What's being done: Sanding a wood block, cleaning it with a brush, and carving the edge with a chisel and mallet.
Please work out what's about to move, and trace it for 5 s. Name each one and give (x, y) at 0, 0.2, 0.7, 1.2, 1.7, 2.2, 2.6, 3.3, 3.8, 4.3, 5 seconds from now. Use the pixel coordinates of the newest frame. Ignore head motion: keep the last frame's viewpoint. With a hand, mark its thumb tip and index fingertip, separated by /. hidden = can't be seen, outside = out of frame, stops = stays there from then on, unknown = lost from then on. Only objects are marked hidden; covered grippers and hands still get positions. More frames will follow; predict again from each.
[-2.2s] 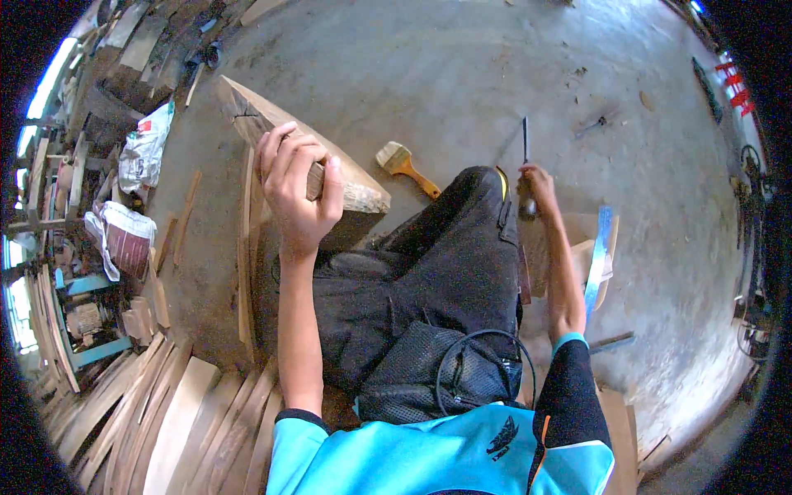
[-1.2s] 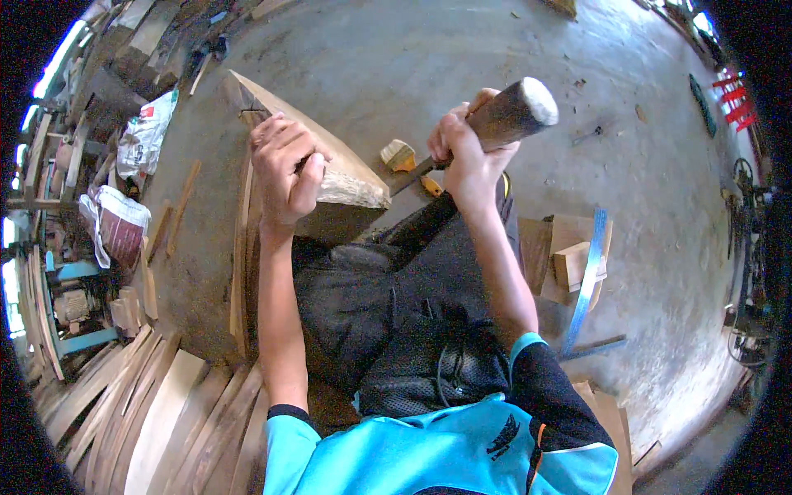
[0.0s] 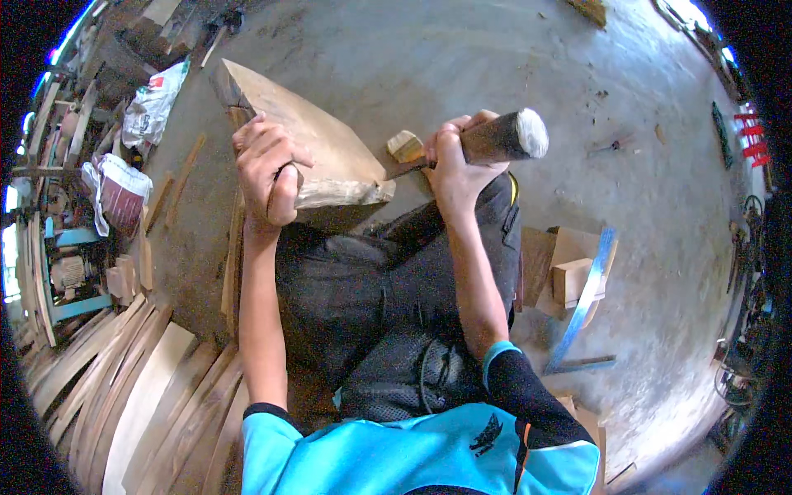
curved wood block: (316, 146) (325, 148) (345, 162) (351, 160) (343, 166) (345, 156) (339, 154) (344, 164) (335, 155) (325, 151) (323, 153)
wooden-handled chisel: (465, 146) (483, 165) (487, 163) (452, 153) (520, 190) (464, 152) (461, 151) (491, 165) (482, 157) (467, 154) (467, 157)
left hand: (297, 169)/(303, 162) (316, 148)/(317, 148) (330, 134)/(328, 139) (332, 130)/(331, 136) (327, 137)/(327, 141) (324, 144)/(323, 149) (323, 148)/(319, 152) (329, 135)/(327, 140) (317, 148)/(319, 148) (305, 165)/(308, 160) (304, 165)/(308, 163)
right hand: (442, 127)/(452, 126) (446, 139)/(476, 120) (432, 138)/(462, 119) (420, 136)/(448, 115) (469, 150)/(510, 126) (438, 139)/(469, 115) (433, 141)/(456, 130) (433, 152)/(457, 144) (455, 140)/(486, 126) (440, 140)/(462, 121) (439, 142)/(456, 125)

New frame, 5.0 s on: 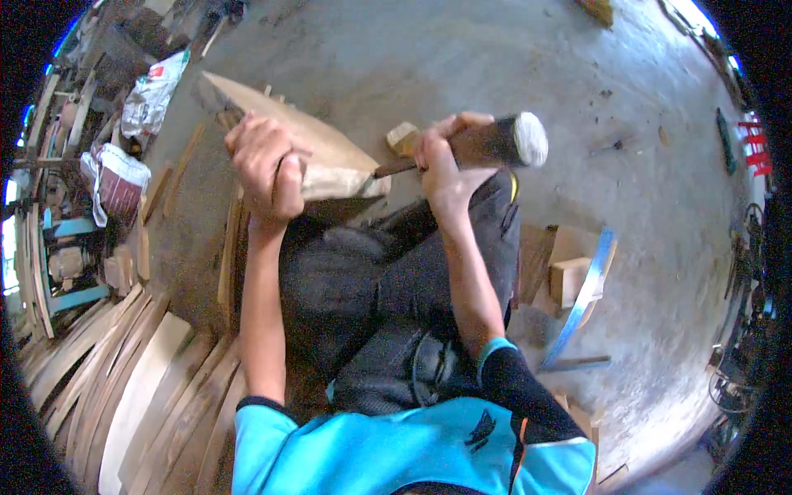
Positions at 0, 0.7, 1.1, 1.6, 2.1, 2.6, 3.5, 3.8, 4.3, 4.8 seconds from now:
curved wood block: (312, 146) (309, 149) (308, 148) (310, 148) (304, 154) (332, 165) (307, 164) (308, 161) (306, 167) (296, 168)
wooden-handled chisel: (460, 151) (448, 165) (435, 163) (452, 155) (453, 182) (463, 150) (507, 189) (424, 152) (461, 160) (467, 181)
left hand: (293, 159)/(297, 156) (286, 158)/(291, 156) (290, 157)/(293, 154) (294, 157)/(295, 155) (291, 156)/(293, 155) (315, 126)/(311, 133) (297, 159)/(297, 161) (294, 171)/(294, 170) (292, 174)/(293, 171) (288, 182)/(290, 177)
right hand: (431, 135)/(450, 117) (406, 157)/(425, 140) (404, 168)/(415, 154) (408, 148)/(431, 133) (412, 164)/(434, 147) (435, 131)/(459, 120) (452, 161)/(477, 157) (393, 158)/(409, 145) (429, 150)/(449, 135) (415, 164)/(436, 157)

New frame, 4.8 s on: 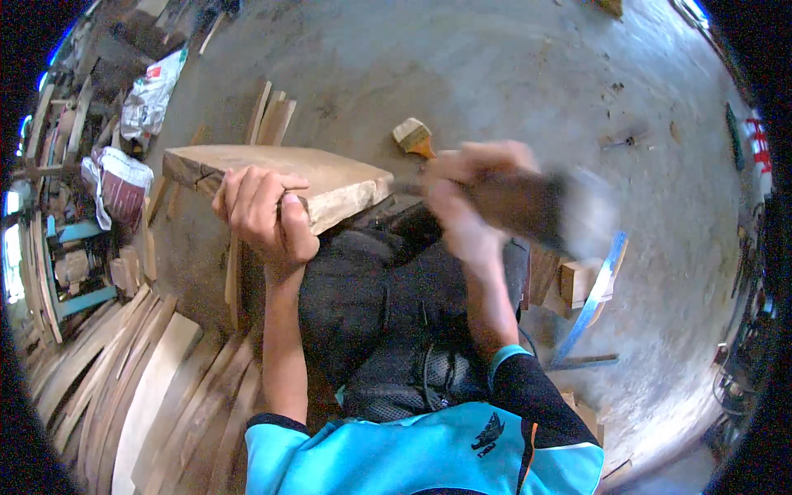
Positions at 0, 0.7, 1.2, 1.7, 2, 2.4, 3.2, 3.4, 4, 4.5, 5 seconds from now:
curved wood block: (309, 176) (319, 173) (310, 179) (323, 173) (307, 179) (313, 183) (300, 182) (302, 179) (315, 198) (327, 208) (267, 187)
wooden-handled chisel: (495, 198) (495, 172) (530, 236) (471, 177) (457, 178) (452, 188) (468, 186) (434, 167) (565, 191) (553, 189) (521, 136)
left hand: (301, 192)/(303, 185) (300, 186)/(303, 182) (294, 191)/(296, 190) (303, 184)/(304, 186) (298, 184)/(298, 187) (303, 183)/(304, 186) (297, 201)/(298, 197) (299, 211)/(303, 205) (319, 247)/(301, 236) (233, 223)/(225, 210) (132, 211)/(140, 202)
right hand: (439, 177)/(462, 170) (449, 154)/(477, 148) (440, 181)/(463, 178) (421, 171)/(444, 160) (410, 167)/(434, 153) (403, 176)/(423, 170) (427, 163)/(442, 160) (421, 156)/(428, 150) (575, 211)/(568, 195) (558, 213)/(554, 193) (525, 209)/(515, 209)

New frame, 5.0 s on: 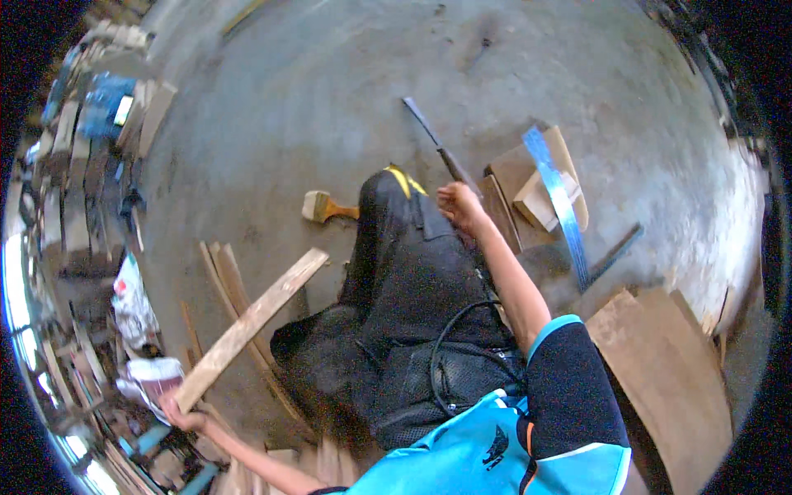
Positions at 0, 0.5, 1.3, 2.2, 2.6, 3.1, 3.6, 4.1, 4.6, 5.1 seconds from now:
curved wood block: (247, 324) (245, 326) (257, 329) (255, 340) (257, 336) (256, 341) (252, 336) (255, 338) (257, 334) (262, 330)
maroon sandpaper strip: hidden (492, 261) (444, 199) (332, 247) (309, 319) (313, 332) (304, 301) (302, 296) (296, 285) (301, 275)
left hand: (169, 401)/(171, 392) (167, 405)/(171, 395) (190, 404)/(185, 390) (195, 408)/(186, 389) (195, 403)/(185, 384) (197, 405)/(186, 385) (191, 395)/(185, 378) (195, 404)/(188, 387) (193, 404)/(186, 387) (197, 410)/(190, 393)
right hand: (445, 185)/(440, 190) (477, 235)/(463, 226) (384, 224)/(384, 189) (348, 266)/(332, 230) (326, 336)/(293, 294) (302, 324)/(290, 297) (317, 325)/(291, 275) (321, 313)/(294, 278) (315, 314)/(290, 279) (315, 285)/(295, 263)

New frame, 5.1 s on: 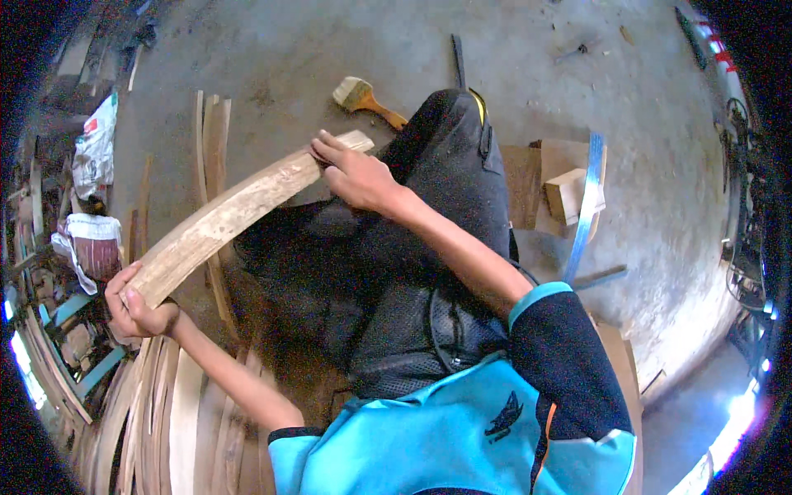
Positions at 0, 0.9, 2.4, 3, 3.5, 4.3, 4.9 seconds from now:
curved wood block: (241, 208) (225, 227) (215, 223) (215, 218) (221, 217) (218, 196) (209, 205)
maroon sandpaper strip: (317, 156) (240, 206) (238, 225) (249, 195) (289, 194) (265, 165) (256, 146)
left hand: (129, 294)/(126, 269) (132, 305)/(124, 278) (119, 288)/(117, 260) (114, 281)/(112, 255) (119, 285)/(117, 258) (115, 263)/(120, 247) (107, 278)/(114, 265)
right hand: (330, 173)/(314, 141) (295, 232)/(282, 185) (292, 259)/(270, 184) (292, 226)/(279, 156) (323, 210)/(305, 166) (303, 188)/(292, 128) (307, 179)/(287, 128)

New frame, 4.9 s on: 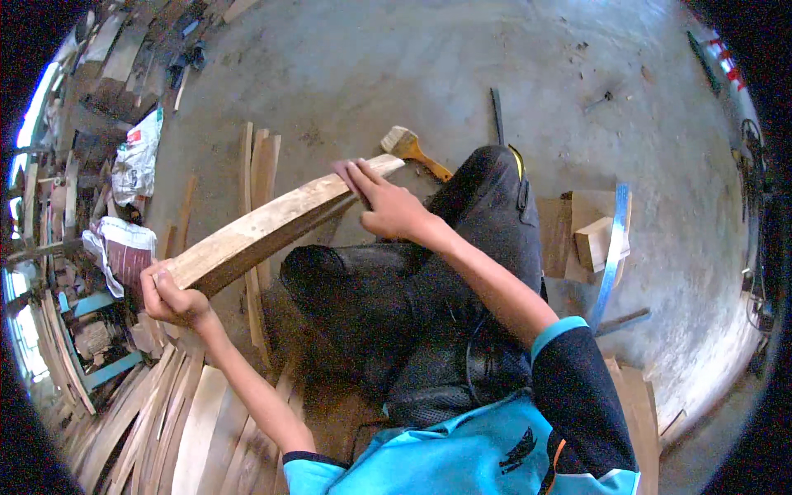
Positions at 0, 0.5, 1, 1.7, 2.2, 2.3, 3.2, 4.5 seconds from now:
curved wood block: (275, 225) (268, 231) (267, 220) (341, 209) (392, 175) (388, 176) (390, 204) (381, 190)
wooden-handled chisel: (497, 116) (497, 116) (497, 116) (497, 116) (494, 133) (499, 134) (511, 107) (458, 137)
maroon sandpaper strip: (350, 181) (338, 179) (462, 131) (511, 118) stops
left hand: (159, 274)/(167, 263) (156, 283)/(165, 275) (194, 271)/(167, 262) (355, 240)/(304, 215) (383, 184)/(341, 154) (389, 189)/(345, 161) (401, 219)/(358, 203) (394, 205)/(349, 193)
right hand: (369, 215)/(353, 163) (372, 212)/(351, 163) (410, 165)/(406, 126) (404, 185)/(402, 182) (506, 161)/(512, 161) (503, 157)/(509, 156) (521, 49)/(527, 45) (426, 131)/(446, 108)

